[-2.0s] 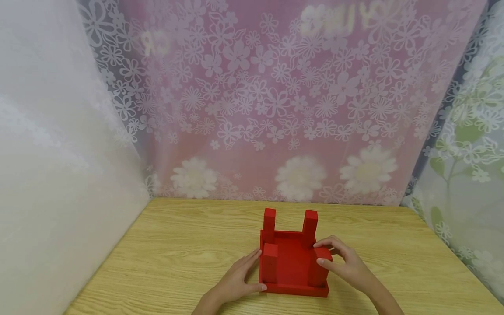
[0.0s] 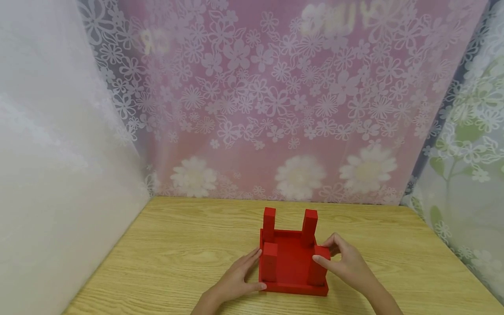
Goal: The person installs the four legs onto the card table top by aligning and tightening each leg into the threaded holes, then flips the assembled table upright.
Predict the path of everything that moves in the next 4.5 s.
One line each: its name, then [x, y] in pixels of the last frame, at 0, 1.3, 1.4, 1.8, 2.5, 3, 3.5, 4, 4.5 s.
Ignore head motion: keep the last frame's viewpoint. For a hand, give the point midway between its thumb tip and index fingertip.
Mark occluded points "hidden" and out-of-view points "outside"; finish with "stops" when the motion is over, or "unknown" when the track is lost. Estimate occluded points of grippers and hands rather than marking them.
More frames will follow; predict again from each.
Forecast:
red miniature table: [293, 261] [293, 261] [293, 261] [293, 261] [294, 260] [296, 257] [297, 249] [294, 241] hidden
red square table leg: [319, 265] [319, 266] [319, 266] [320, 266] [321, 259] [322, 239] [318, 223] [315, 212] hidden
left hand: [269, 265] [271, 267] [273, 270] [279, 277] [279, 274] [282, 261] [277, 240] [271, 241] unknown
right hand: [323, 252] [319, 264] [317, 267] [315, 271] [317, 269] [328, 258] [326, 251] [323, 242] unknown

